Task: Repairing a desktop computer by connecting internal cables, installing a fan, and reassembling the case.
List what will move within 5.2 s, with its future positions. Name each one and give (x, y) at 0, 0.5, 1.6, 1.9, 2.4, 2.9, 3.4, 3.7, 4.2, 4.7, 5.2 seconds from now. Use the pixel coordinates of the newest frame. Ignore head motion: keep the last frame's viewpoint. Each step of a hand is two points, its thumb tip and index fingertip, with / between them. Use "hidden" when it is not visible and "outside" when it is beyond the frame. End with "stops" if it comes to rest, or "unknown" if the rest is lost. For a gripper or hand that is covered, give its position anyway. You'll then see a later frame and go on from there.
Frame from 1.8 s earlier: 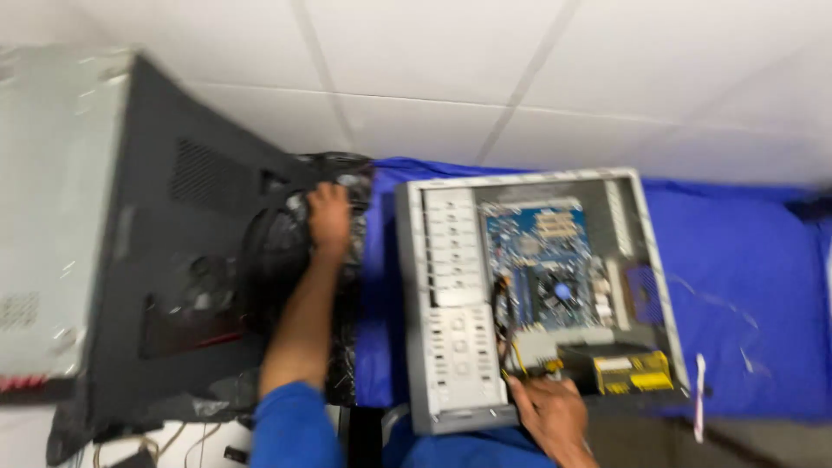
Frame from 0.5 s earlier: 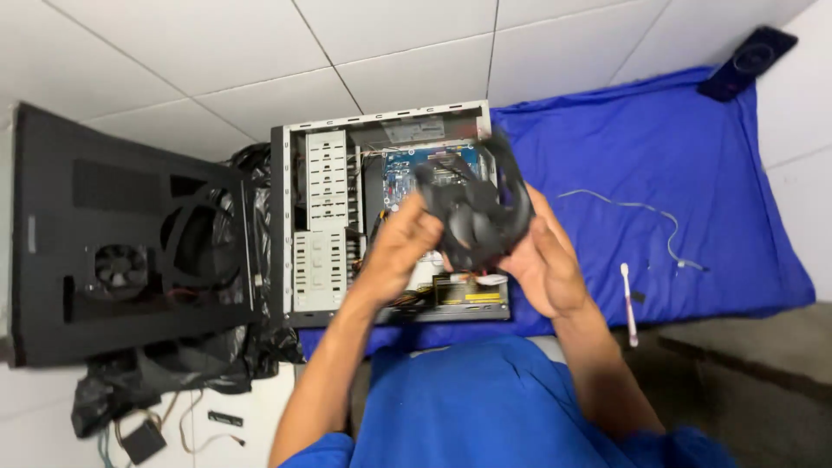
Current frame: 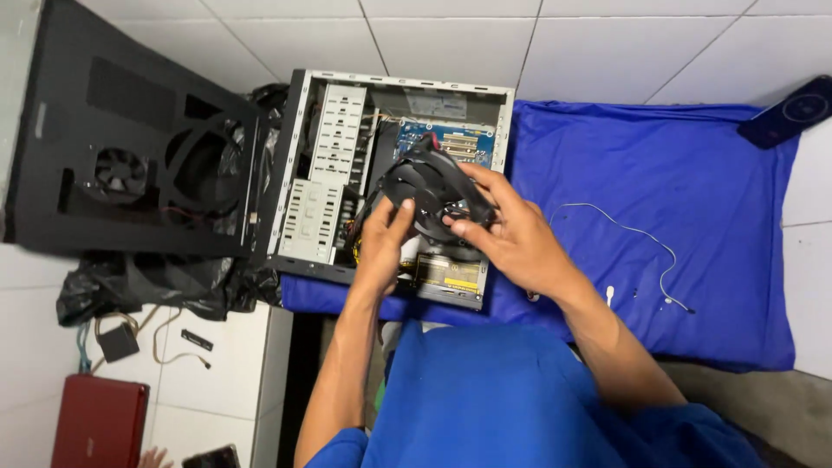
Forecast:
black case fan with cable: (433, 195) (414, 209) (396, 247) (345, 232) (347, 213) (412, 171) (393, 205) (435, 197) (487, 213) stops
red-handled screwdriver: (532, 291) (532, 291) (532, 291) (532, 291) (532, 291) (532, 291) (532, 291) (532, 291) (532, 291) (518, 267) (562, 228)
left hand: (410, 201)/(418, 191) (376, 194)/(393, 195) (371, 224)/(372, 194) (324, 223)/(314, 192) (316, 178)/(326, 160) (362, 211)/(357, 129) (369, 239)/(374, 132) (448, 239)/(442, 153) (496, 225)/(492, 189) (484, 215)/(482, 195) (483, 227)/(481, 206)
right hand: (459, 230)/(460, 164) (434, 276)/(451, 159) (674, 238)/(669, 226) (589, 202)/(587, 187) (364, 245)/(370, 167) (413, 179)/(394, 165) (429, 178)/(426, 164) (540, 216)/(546, 201) (580, 294)/(580, 286) (520, 288)/(528, 270) (573, 235)/(571, 220)

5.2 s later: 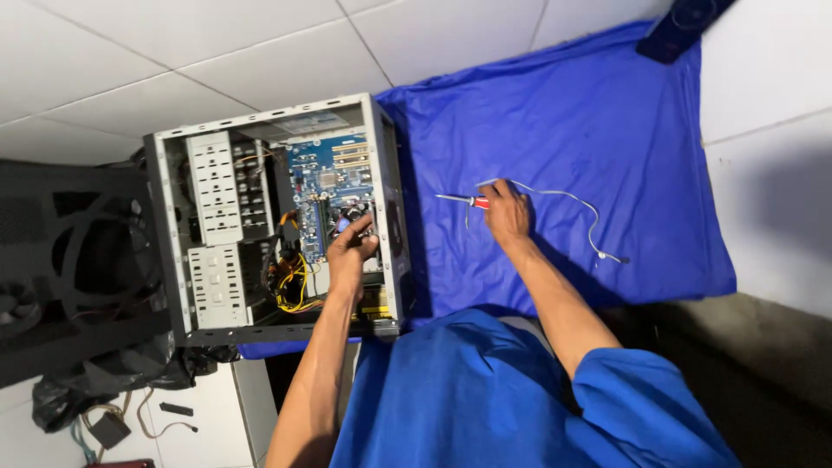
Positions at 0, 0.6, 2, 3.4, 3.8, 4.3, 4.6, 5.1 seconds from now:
red-handled screwdriver: (476, 202) (419, 206) (491, 198) (422, 241) (424, 244) (410, 253) (412, 249) (416, 247)
left hand: (377, 239)/(369, 217) (374, 233)/(371, 221) (375, 242)/(369, 224) (379, 254)/(369, 234) (380, 253)/(375, 241) stops
right hand: (489, 206)/(482, 192) (390, 225)/(389, 222) (488, 217)/(491, 202) (396, 259)/(400, 246) (397, 260)/(407, 253) stops

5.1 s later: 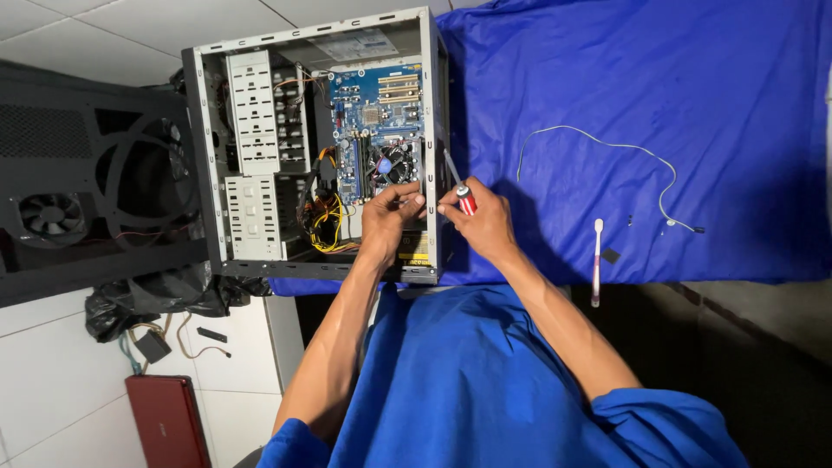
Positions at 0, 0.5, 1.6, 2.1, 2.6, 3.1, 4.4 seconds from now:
red-handled screwdriver: (464, 195) (454, 196) (461, 189) (448, 194) (458, 191) (483, 205) (486, 212)
right hand: (444, 211)/(454, 203) (438, 210)/(441, 199) (436, 209)/(451, 199) (431, 209)/(435, 199) (433, 208)/(446, 200) (477, 228)/(479, 188) (489, 229)/(478, 209)

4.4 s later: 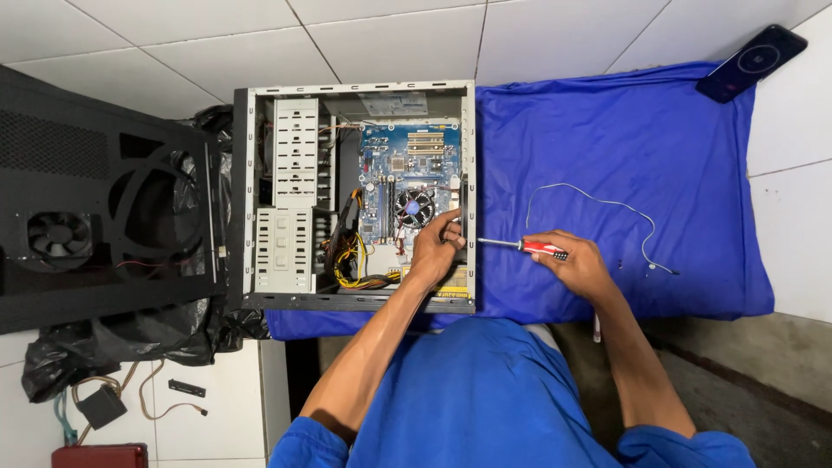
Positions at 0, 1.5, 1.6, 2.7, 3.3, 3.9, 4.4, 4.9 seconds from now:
red-handled screwdriver: (530, 246) (528, 244) (528, 242) (532, 235) (530, 237) (529, 234) (534, 243) (533, 267)
left hand: (464, 243)/(463, 214) (461, 241)/(460, 214) (460, 240)/(459, 214) (480, 256)/(463, 209) (463, 238)/(460, 215) (468, 238)/(466, 221) (466, 222)/(461, 210) (475, 202)/(463, 186)
right hand: (533, 261)/(523, 243) (543, 243)/(542, 233) (535, 262)/(544, 233) (541, 252)/(542, 231) (541, 247)/(540, 230) (534, 246)/(532, 230) (541, 254)/(540, 236) (539, 282)/(541, 266)

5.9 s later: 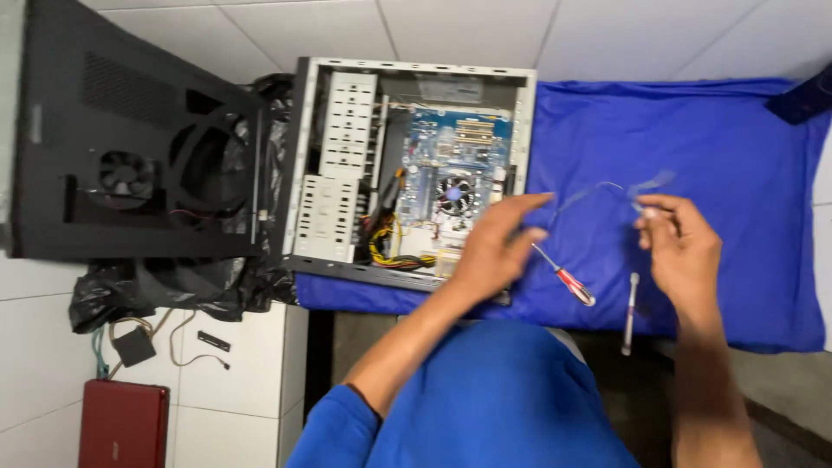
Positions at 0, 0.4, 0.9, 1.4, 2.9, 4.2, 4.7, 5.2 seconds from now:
thin green and white wire: (611, 186) (467, 225) (356, 217) (310, 144) (345, 185) (384, 189) (376, 181) (373, 180)
left hand: (539, 234)/(545, 197) (378, 253)/(385, 254) (155, 244)/(162, 245) (114, 202)/(145, 192) (326, 197)/(326, 190) (322, 207)/(334, 199) (328, 214)/(334, 204) (327, 207)/(333, 200)
right hand: (648, 218)/(640, 206) (519, 245)/(508, 226) (511, 209)/(498, 176) (522, 162)/(524, 137) (331, 190)/(342, 179) (408, 154)/(411, 154) (394, 138)/(395, 137) (398, 136)/(394, 130)

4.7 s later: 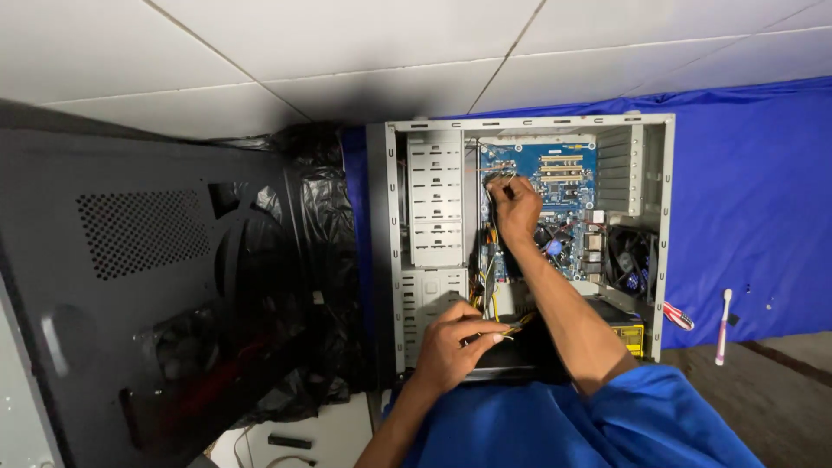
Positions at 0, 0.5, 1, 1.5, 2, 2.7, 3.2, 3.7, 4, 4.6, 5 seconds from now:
left hand: (497, 341)/(504, 329) (490, 329)/(497, 320) (487, 323)/(493, 314) stops
right hand: (491, 187)/(493, 187) (503, 188)/(497, 183) (504, 186)/(493, 182) (519, 195)/(508, 190) (500, 181)/(497, 177) (510, 187)/(495, 181) (507, 189)/(497, 184) (502, 189)/(494, 183) (508, 191)/(498, 185) stops

